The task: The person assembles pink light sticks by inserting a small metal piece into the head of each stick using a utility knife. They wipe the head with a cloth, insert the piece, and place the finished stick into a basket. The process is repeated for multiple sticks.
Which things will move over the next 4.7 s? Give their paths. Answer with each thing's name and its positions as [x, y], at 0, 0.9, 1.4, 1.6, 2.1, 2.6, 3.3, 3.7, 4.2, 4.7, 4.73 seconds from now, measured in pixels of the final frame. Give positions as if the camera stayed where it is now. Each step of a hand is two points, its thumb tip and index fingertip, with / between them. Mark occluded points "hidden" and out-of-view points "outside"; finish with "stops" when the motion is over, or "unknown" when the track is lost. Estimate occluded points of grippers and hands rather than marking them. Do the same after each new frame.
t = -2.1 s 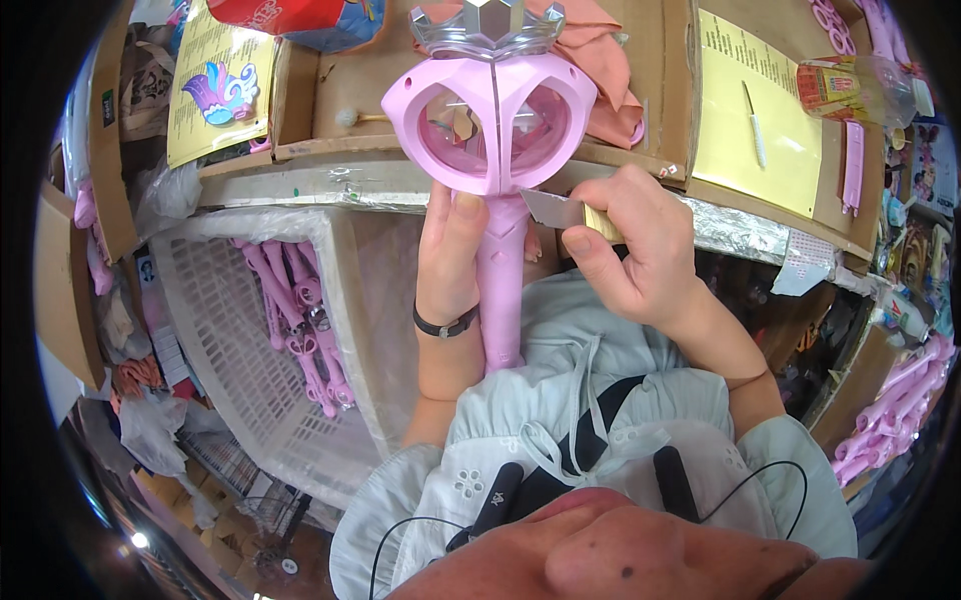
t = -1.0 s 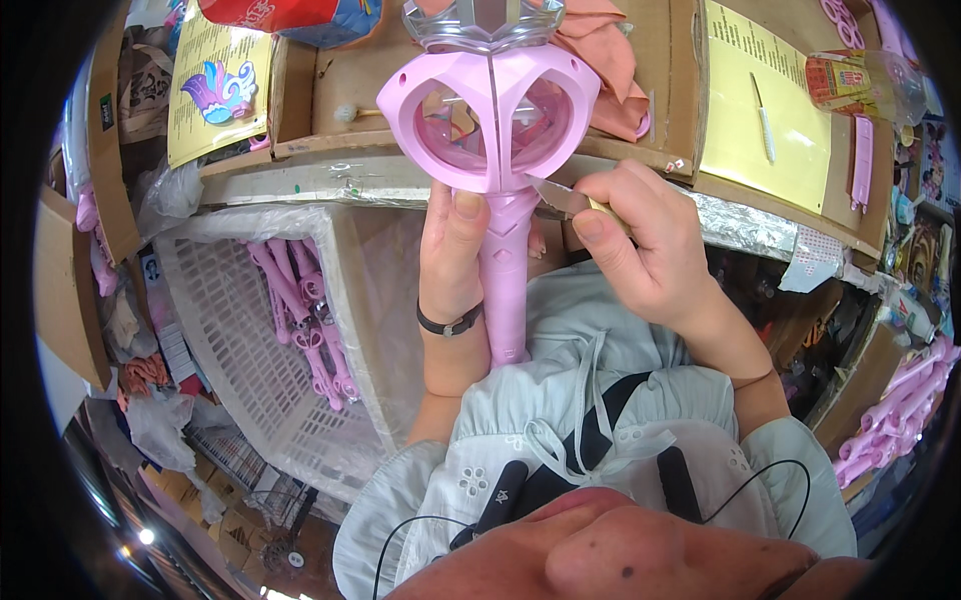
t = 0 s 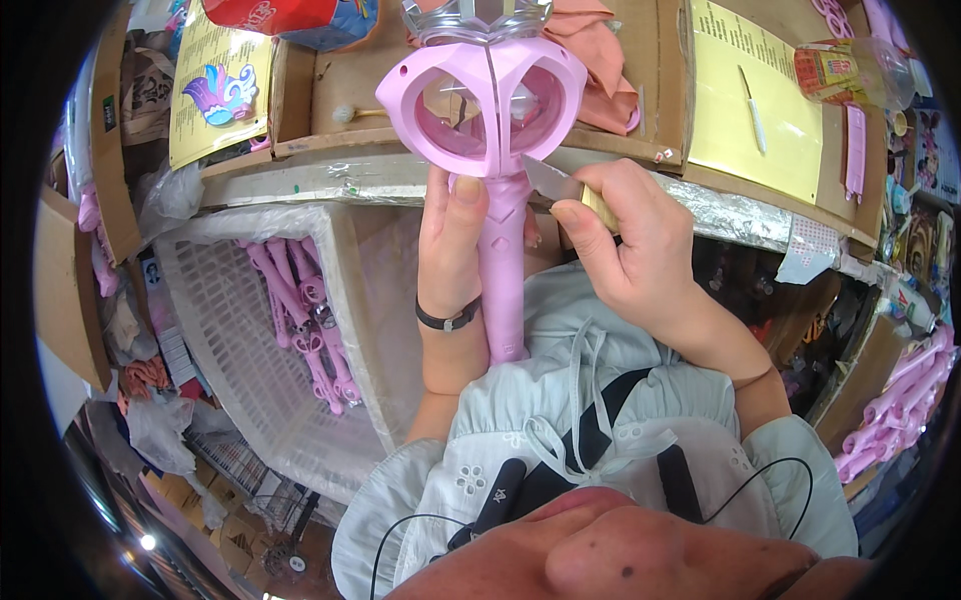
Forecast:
utility knife with yellow handle: [581, 193] [590, 190] [590, 190] [588, 185] [589, 181] [625, 203] [595, 186] [600, 202] [604, 175] [587, 189] [583, 193]
right hand: [550, 215]/[577, 191] [589, 202]/[582, 197] [585, 202]/[585, 201] [578, 201]/[589, 195] [581, 198]/[594, 190] [624, 177]/[605, 218] [583, 199]/[594, 193] [616, 186]/[582, 209] [583, 193]/[590, 177] stops

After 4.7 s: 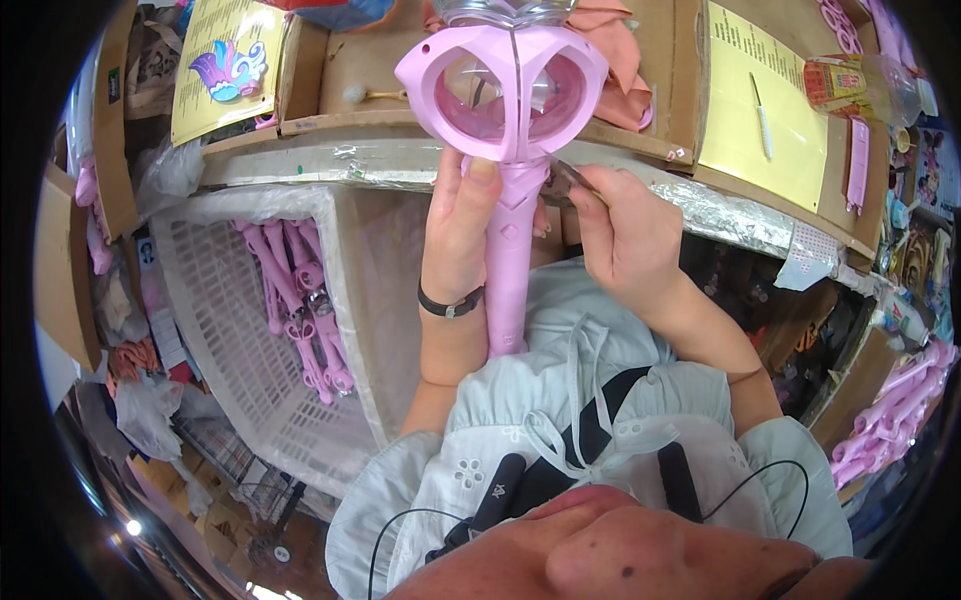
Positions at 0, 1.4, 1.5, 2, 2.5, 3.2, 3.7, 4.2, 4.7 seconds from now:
pink light stick with silver crown: [517, 174] [429, 264] [415, 278] [366, 269] [423, 144] [422, 158] [420, 187] [410, 241] [434, 190]
utility knife with yellow handle: [583, 183] [677, 232] stops
left hand: [479, 155]/[498, 118] [380, 284]/[370, 206] [377, 289]/[364, 213] [302, 291]/[347, 198] [442, 209]/[419, 138] [453, 222]/[427, 144] [355, 281]/[404, 163] [285, 286]/[318, 172] [348, 193]/[277, 176]
right hand: [577, 185]/[588, 163] [460, 239]/[484, 217] [434, 256]/[452, 244] [479, 216]/[491, 181] [526, 292]/[536, 259] [538, 306]/[540, 266] [545, 305]/[546, 264] [559, 353]/[537, 312] [568, 298]/[574, 241]

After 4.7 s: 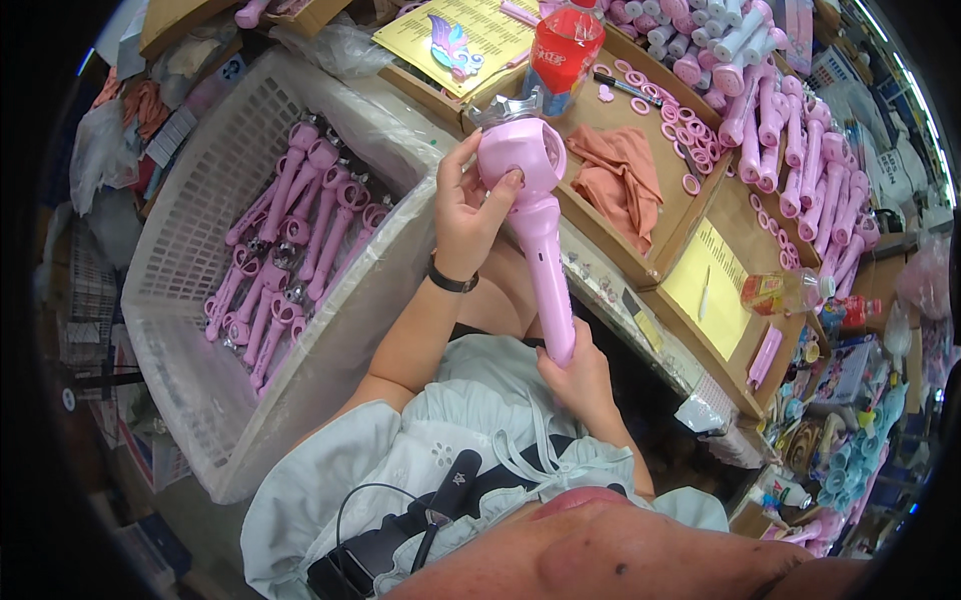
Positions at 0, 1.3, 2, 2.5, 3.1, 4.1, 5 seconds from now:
pink light stick with silver crown: [535, 220] [521, 232] [528, 228] [541, 245] [535, 250] [522, 196] [545, 196]
slim silver metal tool: [704, 292] [704, 292] [677, 279] [592, 249] [579, 263] [590, 298] [581, 312]
left hand: [513, 178]/[480, 132] [474, 184]/[495, 149] [494, 151]/[569, 179] [530, 171]/[573, 206] [573, 271]/[532, 163] [481, 165]/[534, 143] [500, 181]/[567, 166]
right hand: [542, 352]/[564, 318] [521, 367]/[533, 326] [674, 278]/[679, 270] [602, 270]/[607, 259] [595, 267]/[584, 275] [547, 304]/[572, 291] [565, 312]/[569, 309]

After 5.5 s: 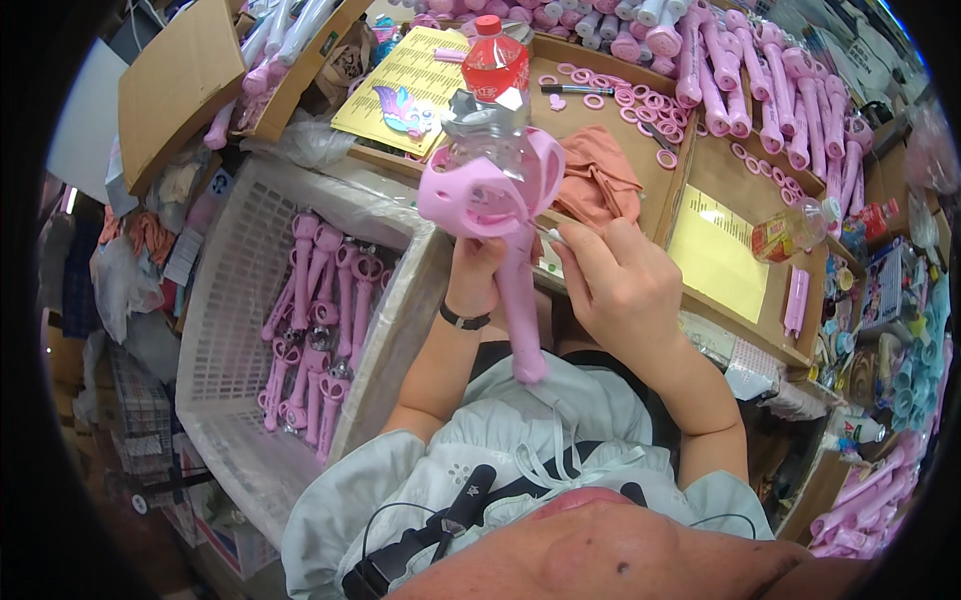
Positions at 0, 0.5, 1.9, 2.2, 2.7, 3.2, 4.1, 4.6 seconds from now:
pink light stick with silver crown: [510, 240] [519, 262] [534, 269] [533, 269] [523, 280] [479, 234] [509, 247] [521, 230]
slim silver metal tool: [553, 235] [580, 260] hidden hidden [567, 311] [563, 316] [579, 329] [588, 320]
left hand: [495, 245]/[516, 204] [537, 289]/[500, 206] [534, 301]/[503, 220] [543, 299]/[522, 227] [509, 278]/[530, 238] [416, 207]/[484, 171] [466, 239]/[518, 196] [475, 208]/[434, 177]
right hand: [569, 251]/[573, 234] [572, 276]/[564, 277] [575, 292]/[567, 296] [568, 301]/[574, 313] [568, 295]/[586, 328] [532, 334]/[552, 330] [530, 349]/[568, 328] [560, 339]/[584, 315]

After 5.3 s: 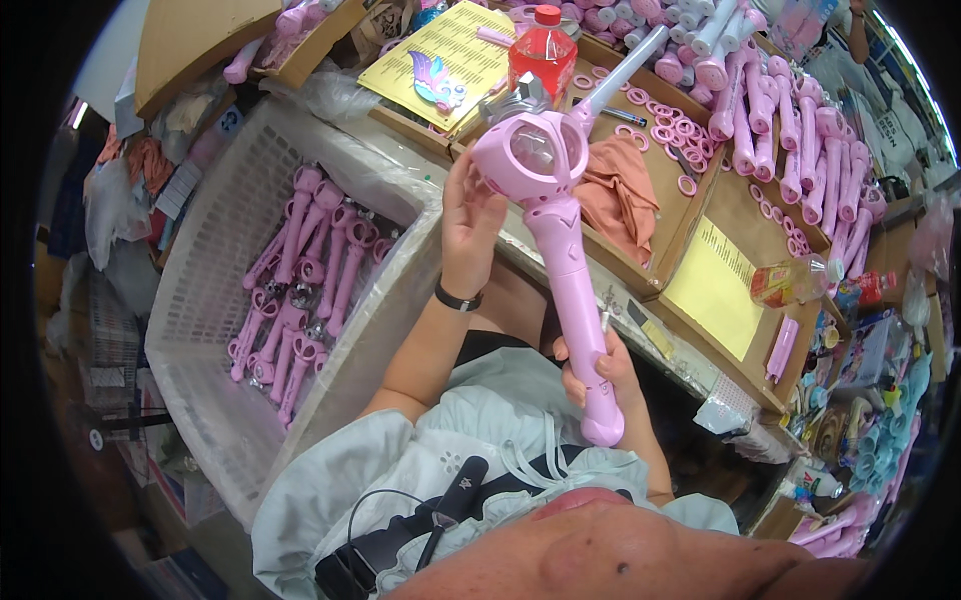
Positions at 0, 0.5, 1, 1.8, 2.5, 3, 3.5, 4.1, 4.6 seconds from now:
pink light stick with silver crown: [554, 228] [552, 239] [504, 233] [483, 242] [496, 248] [501, 236] [486, 218] stops
left hand: [492, 192]/[460, 145] [517, 200]/[495, 154] [430, 217]/[526, 187] [451, 230]/[503, 213] [469, 231]/[515, 217] [470, 215]/[517, 205] [439, 184]/[498, 178] [461, 195]/[494, 191] [449, 195]/[491, 189]
right hand: [603, 359]/[580, 332] [612, 352]/[568, 340] [575, 335]/[580, 318] [699, 240]/[715, 222] [710, 235]/[713, 224] stops

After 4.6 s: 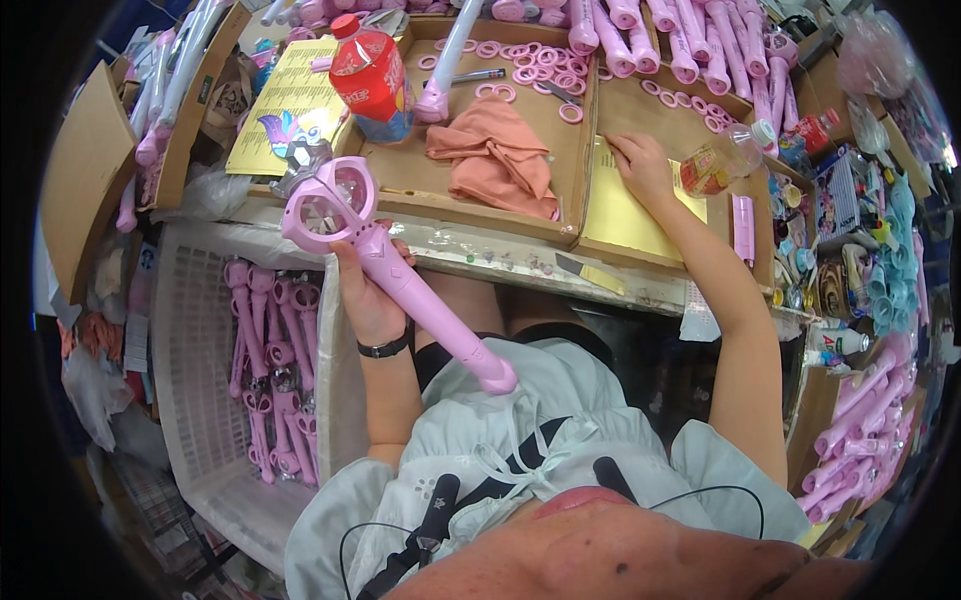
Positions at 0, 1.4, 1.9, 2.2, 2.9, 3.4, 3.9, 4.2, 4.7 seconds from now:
pink light stick with silver crown: [377, 255] [379, 256] [359, 255] [368, 266] [383, 285] [386, 280] [384, 286] [383, 297] [365, 213]
clear printed label sticker: hidden [612, 144] [631, 153] [678, 149] [496, 247] [500, 245] [500, 247] [498, 247] [472, 279]
left hand: [327, 248]/[368, 217] [330, 246]/[368, 217] [309, 306]/[335, 218] [321, 316]/[338, 236] [328, 326]/[348, 248] [330, 317]/[351, 241] [329, 330]/[348, 248] [335, 354]/[340, 261] [297, 253]/[338, 166]
right hand: [615, 151]/[611, 140] [613, 152]/[619, 140] [637, 125]/[643, 118] [697, 139]/[704, 136] [519, 240]/[536, 234] [523, 236]/[537, 229] [520, 241]/[538, 234] [499, 256]/[546, 216] [526, 319]/[519, 271]

